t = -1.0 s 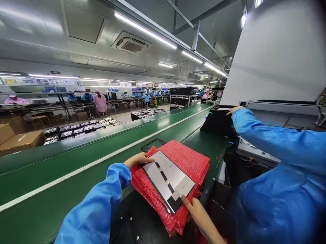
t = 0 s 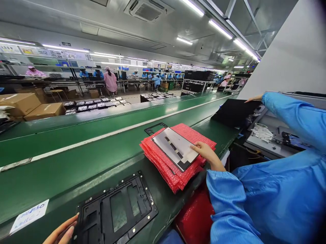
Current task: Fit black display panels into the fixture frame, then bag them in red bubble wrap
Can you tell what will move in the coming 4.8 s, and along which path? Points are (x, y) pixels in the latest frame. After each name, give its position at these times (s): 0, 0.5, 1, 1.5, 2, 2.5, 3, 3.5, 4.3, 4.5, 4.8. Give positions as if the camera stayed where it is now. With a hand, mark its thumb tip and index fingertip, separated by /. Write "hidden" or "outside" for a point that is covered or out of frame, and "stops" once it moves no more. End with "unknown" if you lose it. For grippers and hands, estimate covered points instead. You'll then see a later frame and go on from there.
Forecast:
black display panel with silver back: (176, 147) (92, 227) (71, 233) (87, 226) (89, 224) (90, 223) (93, 220) (96, 216) (101, 211) (103, 215) (102, 217)
right hand: (189, 145)/(194, 149) (160, 179)/(157, 181) (136, 190)/(131, 195) (137, 196)/(142, 183) (137, 197)/(143, 184) (137, 199)/(143, 186) (136, 197)/(143, 185) (137, 197)/(139, 183) (135, 207)/(133, 187) (112, 206)/(111, 195) (109, 200)/(108, 194)

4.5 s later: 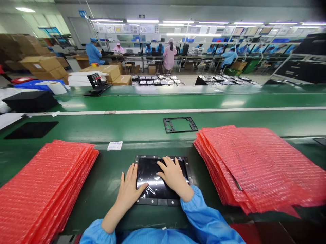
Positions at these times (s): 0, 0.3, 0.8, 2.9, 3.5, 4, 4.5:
black display panel with silver back: (160, 178) (159, 179) (158, 184) (104, 129) stops
thin black plastic frame: (180, 125) (180, 125) (180, 125) (180, 125) (152, 126) (162, 167) (170, 184)
left hand: (144, 182)/(136, 164) (141, 175)/(138, 163) (139, 173)/(142, 164) unknown
right hand: (159, 171)/(159, 162) (158, 166)/(157, 160) (168, 163)/(166, 158) (184, 163)/(183, 160) (184, 163)/(182, 160) (202, 182)/(198, 175) (269, 203)/(266, 193)

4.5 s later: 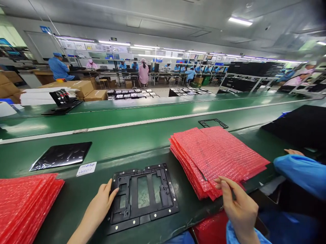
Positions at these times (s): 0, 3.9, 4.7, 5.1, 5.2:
left hand: (118, 188)/(116, 181) (122, 194)/(119, 185) stops
right hand: (222, 185)/(219, 178) (161, 188)/(166, 175) stops

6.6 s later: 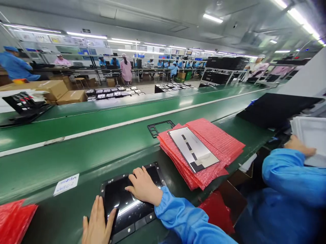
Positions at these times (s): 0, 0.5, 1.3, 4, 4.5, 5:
black display panel with silver back: (132, 198) (131, 200) (128, 195) (60, 164) stops
thin black plastic frame: (161, 128) (161, 128) (161, 128) (113, 152) (129, 203) (133, 198)
left hand: (112, 212)/(101, 197) (96, 208)/(99, 198) (86, 209)/(86, 198) (94, 152)/(97, 150) (100, 207)/(98, 195) (105, 202)/(101, 193)
right hand: (124, 191)/(129, 180) (147, 172)/(147, 161) (162, 192)/(156, 180) (203, 153)/(213, 152) (205, 152)/(212, 158) unknown

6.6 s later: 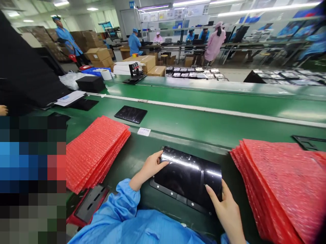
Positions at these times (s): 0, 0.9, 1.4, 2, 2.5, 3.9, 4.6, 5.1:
black display panel with silver back: (188, 176) (182, 173) (185, 172) (190, 172) (199, 171) (224, 188) (257, 203) (200, 128)
left hand: (168, 162)/(166, 152) (167, 164)/(164, 156) (166, 165)/(163, 154) (166, 164)/(164, 156) (164, 174)/(166, 156) (157, 158)/(159, 154) (171, 171)/(171, 164) (176, 126)/(173, 124)
right hand: (208, 185)/(217, 177) (206, 187)/(216, 178) (206, 188)/(216, 180) (205, 187)/(214, 177) (204, 195)/(209, 173) (236, 187)/(232, 174) (245, 196)/(234, 181) outside/(311, 231)

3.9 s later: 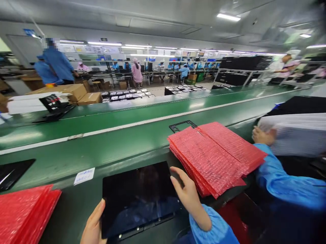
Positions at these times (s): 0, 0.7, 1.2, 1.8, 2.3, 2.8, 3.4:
black display panel with silver back: (140, 198) (136, 203) (125, 150) (118, 148) (106, 173) stops
red bubble wrap bag: (204, 157) (204, 157) (204, 157) (196, 156) (202, 154) (198, 155) (190, 158)
left hand: (107, 202)/(110, 193) (121, 208)/(123, 198) (115, 154)/(114, 152) (120, 138)/(118, 138) (189, 155)/(185, 160) (181, 151)/(180, 153) (188, 153)/(189, 154)
right hand: (173, 177)/(169, 169) (178, 180)/(173, 173) (212, 182)/(206, 176) (236, 149)/(236, 150) (210, 167)/(208, 170) (209, 153)/(209, 144) (198, 158)/(204, 146)

